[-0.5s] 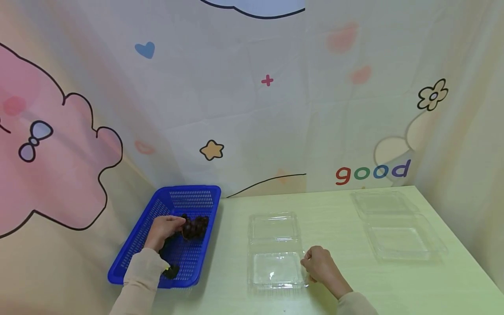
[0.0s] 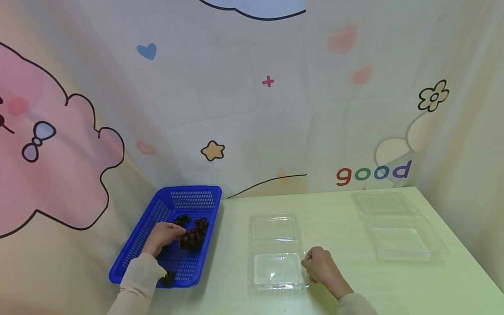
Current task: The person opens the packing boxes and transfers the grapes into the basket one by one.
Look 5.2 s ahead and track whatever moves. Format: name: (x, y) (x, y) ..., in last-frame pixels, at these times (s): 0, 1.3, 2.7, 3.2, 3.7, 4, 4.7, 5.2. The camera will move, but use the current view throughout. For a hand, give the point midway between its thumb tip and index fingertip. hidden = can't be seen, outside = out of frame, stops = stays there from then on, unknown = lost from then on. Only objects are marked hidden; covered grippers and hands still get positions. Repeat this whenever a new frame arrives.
clear plastic clamshell box: (276, 250) (276, 250) (276, 250) (276, 250) (276, 250) (276, 250) (278, 247) (284, 242)
left hand: (191, 226) (186, 250) (186, 257) (184, 255) (185, 251) (188, 248) (199, 241) (214, 241)
right hand: (305, 257) (305, 257) (305, 257) (304, 256) (304, 256) (304, 256) (305, 253) (310, 247)

